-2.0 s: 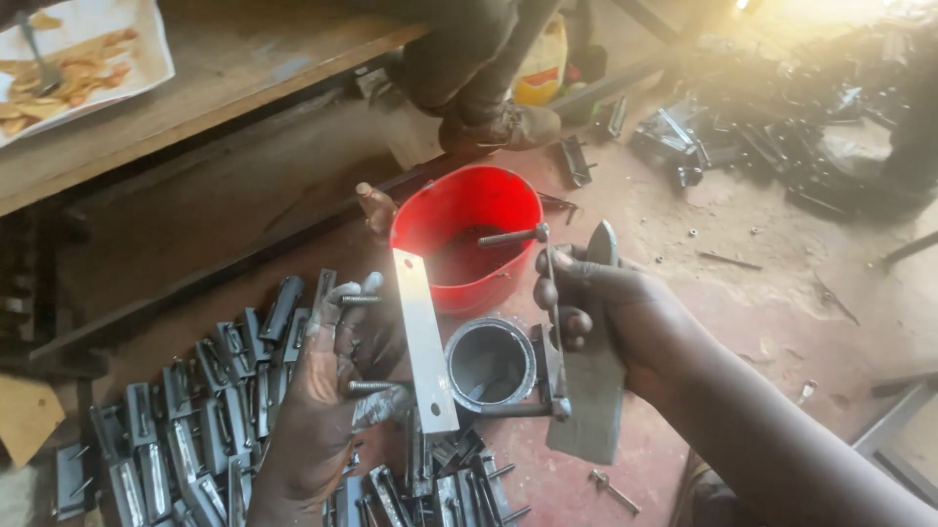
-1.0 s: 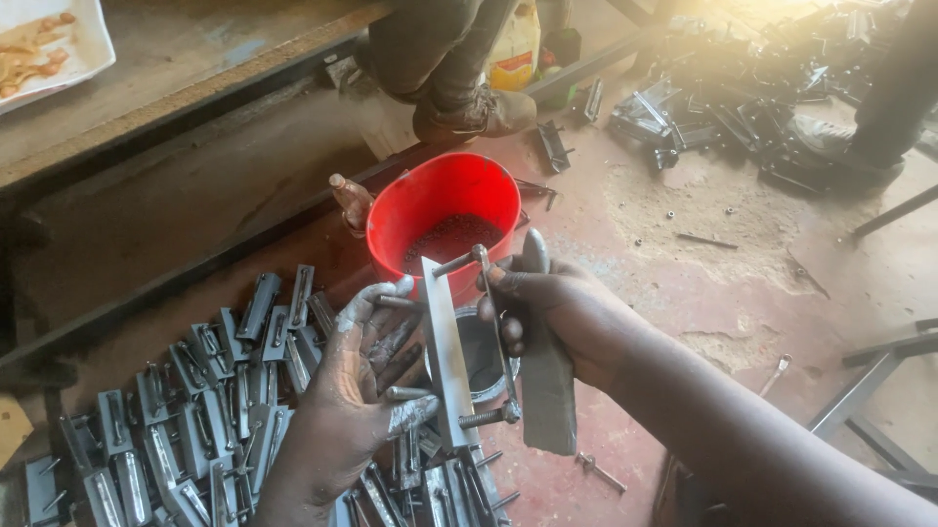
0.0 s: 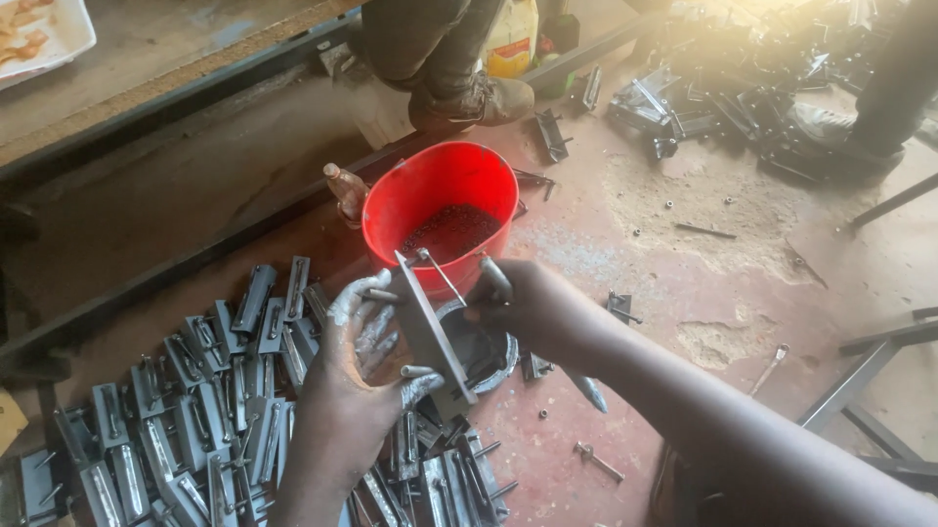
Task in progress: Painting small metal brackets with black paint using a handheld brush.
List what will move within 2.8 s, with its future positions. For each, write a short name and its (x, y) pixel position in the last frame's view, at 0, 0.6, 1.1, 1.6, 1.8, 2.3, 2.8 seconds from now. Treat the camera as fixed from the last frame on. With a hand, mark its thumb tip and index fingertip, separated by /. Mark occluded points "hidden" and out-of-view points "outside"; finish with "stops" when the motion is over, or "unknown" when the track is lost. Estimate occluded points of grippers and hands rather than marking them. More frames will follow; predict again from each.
flat paint brush: (542, 337) (531, 349) (528, 340) (515, 358) (522, 345) (533, 363) (590, 316)
grey painted angle bracket: (431, 334) (425, 343) (415, 332) (416, 330) (415, 322) (438, 321) (451, 350)
metal strip with two bolts: (451, 293) (443, 307) (434, 298) (428, 318) (425, 312) (453, 307) (457, 344)
left hand: (432, 368)/(385, 280) (427, 382)/(393, 290) (425, 376)/(376, 287) (418, 377)/(376, 294) (412, 369)/(374, 288) (448, 371)/(373, 277) (449, 379)/(416, 306)
right hand: (468, 318)/(473, 319) (465, 327)/(467, 334) (468, 328)/(456, 329) (454, 344)/(442, 349) (459, 325)/(451, 332) (453, 312)/(462, 337) (492, 348)/(475, 336)

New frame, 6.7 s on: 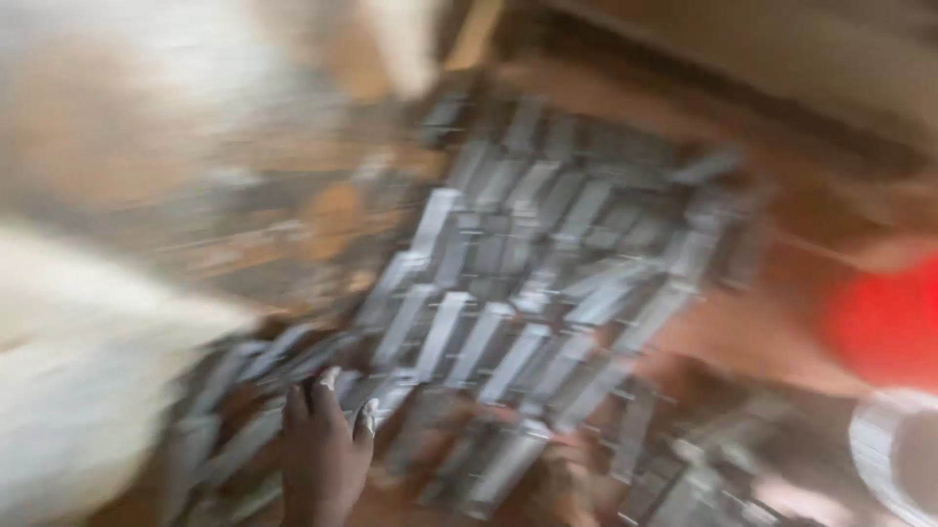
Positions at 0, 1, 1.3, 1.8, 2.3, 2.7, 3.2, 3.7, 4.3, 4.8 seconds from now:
left hand: (372, 408)/(338, 379) outside outside outside outside outside outside outside outside outside

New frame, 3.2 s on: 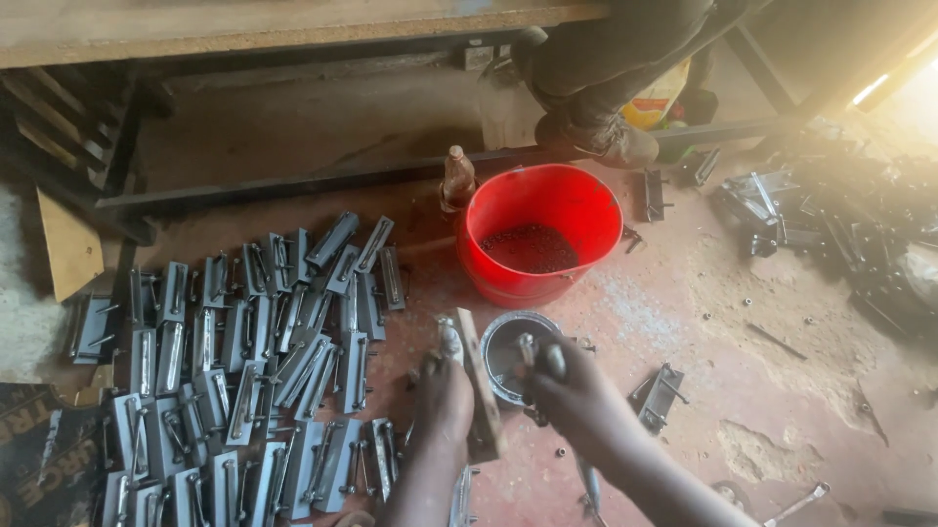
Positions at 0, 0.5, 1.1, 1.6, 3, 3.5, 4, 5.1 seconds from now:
flat paint brush: (575, 439) (568, 455) (551, 457) (565, 461) (609, 404) (590, 401) (540, 358) (533, 385)
metal angle bracket with holes: (478, 384) (508, 397) (494, 376) (472, 376) (513, 372) (478, 342) (434, 305) (454, 306)
metal strip with two bolts: (529, 375) (525, 401) (520, 435) (535, 442) (494, 491) stops
metal strip with two bolts: (446, 351) (503, 372) (508, 358) (506, 366) (513, 464) stops
left hand: (444, 328)/(465, 364) (492, 384)/(502, 386) (474, 372)/(486, 375) (461, 356)/(453, 374) (490, 366)/(485, 378) (439, 330)/(443, 331) (408, 320)/(403, 315) (421, 316)/(419, 302)
right hand: (517, 371)/(527, 371) (512, 403)/(525, 402) (500, 393)/(509, 399) (506, 407)/(518, 405) (582, 317)/(583, 338) (578, 311)/(567, 332) (524, 347)/(527, 341) (539, 385)/(533, 375)

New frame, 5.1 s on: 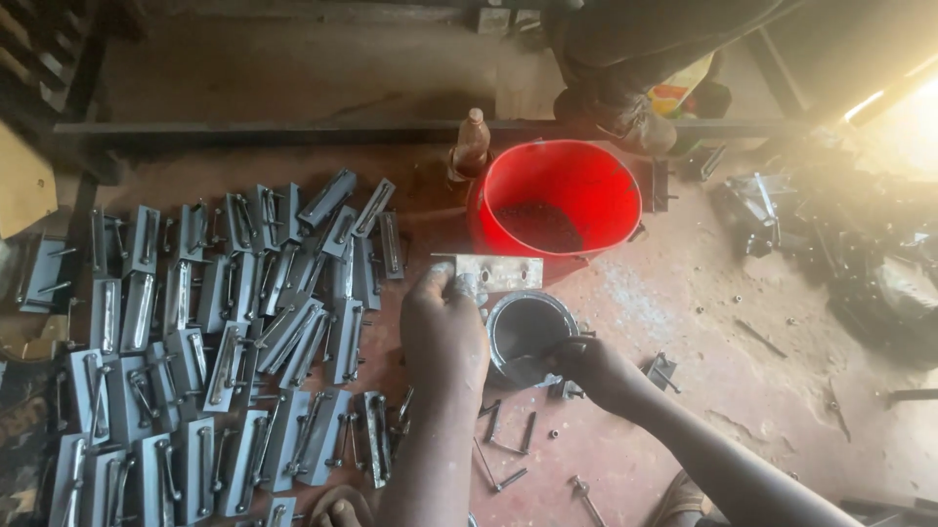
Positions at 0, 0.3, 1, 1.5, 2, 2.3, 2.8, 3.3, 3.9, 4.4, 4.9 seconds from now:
flat paint brush: (545, 363) (628, 318) (633, 273) (647, 267) (650, 246) (616, 261) (583, 268) (576, 269) (641, 253) (662, 250) (666, 257)
metal angle bracket with holes: (490, 274) (495, 266) (568, 288) (532, 265) (539, 268) (563, 280) (514, 301) (517, 293) (497, 283) (497, 281) (492, 277)
left hand: (456, 281)/(449, 267) (457, 281)/(450, 267) (516, 307)/(526, 292) (482, 292)/(484, 270) (486, 295)/(488, 276) (511, 300)/(515, 284) (445, 326)/(456, 297) (460, 308)/(466, 288) (422, 306)/(431, 285) (427, 296)/(430, 281) (419, 291)/(428, 280)
right hand: (552, 363)/(544, 353) (645, 310)/(635, 317) (668, 251)/(657, 265) (683, 248)/(675, 261) (692, 229)/(678, 241) (656, 240)/(639, 248) (634, 240)/(613, 253) (617, 243)/(597, 245) (672, 236)/(654, 236) (685, 232)/(666, 240) (685, 234)/(677, 240)

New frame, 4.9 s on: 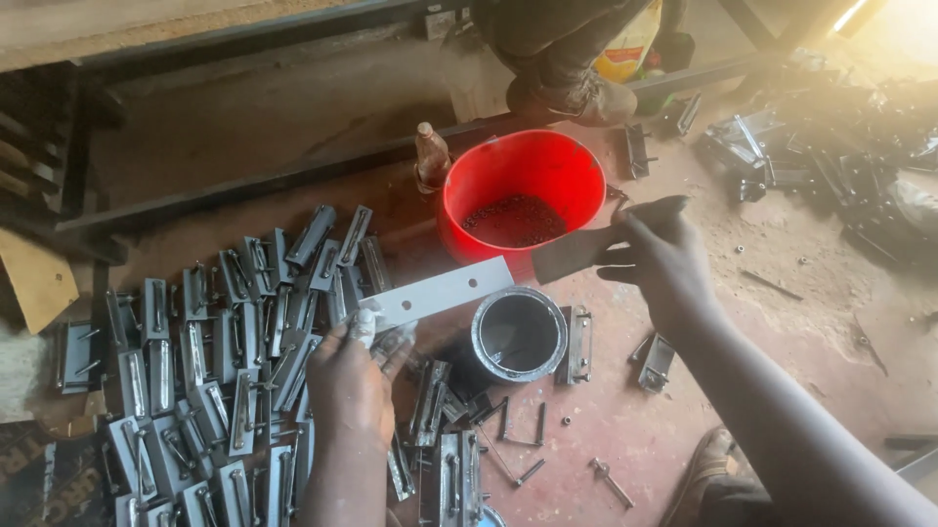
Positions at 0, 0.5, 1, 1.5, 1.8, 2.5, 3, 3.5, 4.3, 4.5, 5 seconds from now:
flat paint brush: (604, 242) (545, 272) (586, 266) (559, 238) (581, 239) (546, 266) (514, 281) (555, 272) (508, 305) (531, 293) (503, 306)
metal angle bracket with holes: (437, 294) (474, 310) (484, 319) (493, 345) (459, 395) (454, 349) (450, 325) (444, 314) (466, 320) (473, 323) (457, 323)
left hand: (365, 323)/(376, 309) (407, 321)/(415, 310) (435, 334)/(447, 316) (460, 359)/(473, 348) (424, 395)/(453, 373) (406, 349)/(412, 339) (386, 344)/(394, 318) (370, 337)/(365, 312) (428, 337)/(437, 327) stops
right hand: (615, 216)/(613, 221) (564, 244)/(557, 240) (584, 247)/(579, 256) (575, 205)/(565, 214) (603, 202)/(593, 207) (562, 241)/(550, 245) (531, 265)/(524, 270) (567, 253)/(564, 264) (527, 270)/(526, 285) (542, 264)/(538, 277) (523, 274)/(519, 285)

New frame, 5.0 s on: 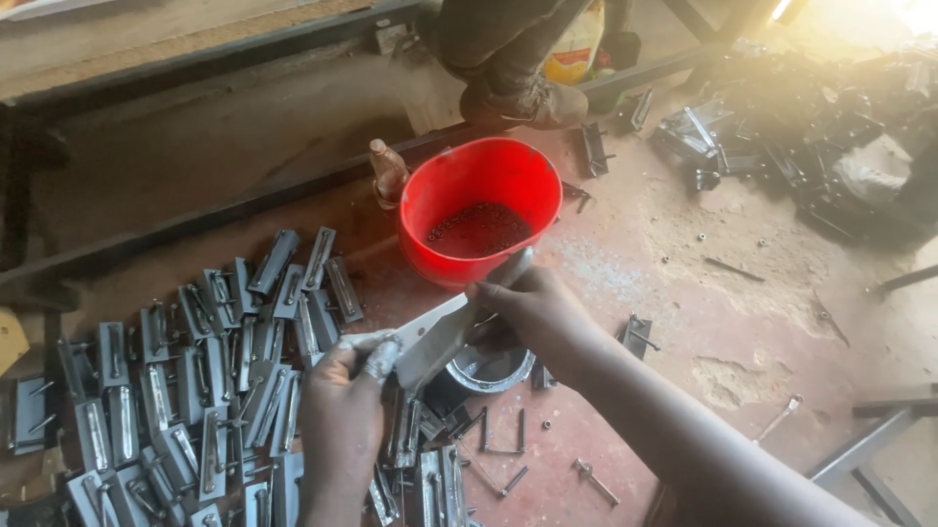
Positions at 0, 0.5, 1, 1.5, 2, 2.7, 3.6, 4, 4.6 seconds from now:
flat paint brush: (462, 319) (544, 268) (538, 265) (531, 270) (449, 297) (505, 292) (531, 257) (486, 281) (522, 296)
metal angle bracket with holes: (418, 340) (411, 341) (397, 337) (400, 327) (423, 346) (408, 339) (392, 324) (400, 327) (396, 361)
left hand: (390, 351)/(394, 343) (334, 348)/(335, 333) (317, 344)/(316, 331) (316, 343)/(313, 331) (346, 343)/(351, 332) (333, 341)/(333, 328) (307, 343)/(301, 329) (328, 340)/(325, 327) (348, 368)/(352, 333)
right hand: (478, 285)/(477, 296) (551, 244)/(544, 262) (554, 237)/(546, 250) (546, 252)/(537, 252) (477, 282)/(464, 287) (522, 256)/(515, 257) (554, 240)/(543, 240) (511, 265)/(501, 261) (498, 257)/(502, 288)

